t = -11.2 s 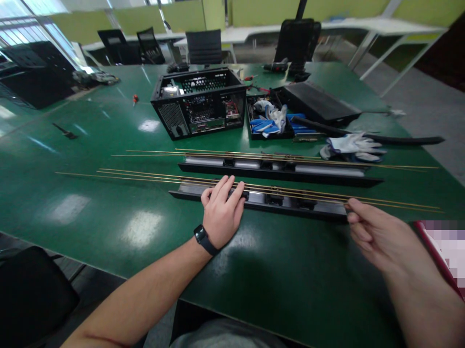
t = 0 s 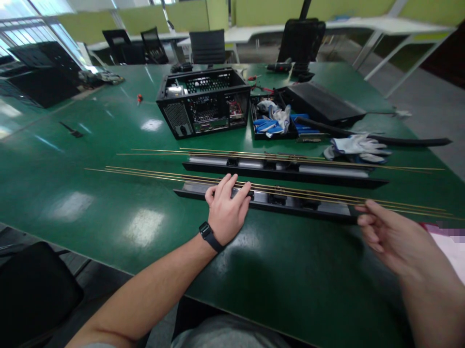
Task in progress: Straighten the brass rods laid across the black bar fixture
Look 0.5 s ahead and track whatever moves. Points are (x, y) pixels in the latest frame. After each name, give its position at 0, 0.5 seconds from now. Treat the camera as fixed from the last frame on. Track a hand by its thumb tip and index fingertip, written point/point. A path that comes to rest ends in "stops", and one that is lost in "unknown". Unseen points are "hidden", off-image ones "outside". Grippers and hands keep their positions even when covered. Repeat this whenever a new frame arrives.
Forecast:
left hand: (245, 196)/(250, 184) (228, 195)/(241, 181)

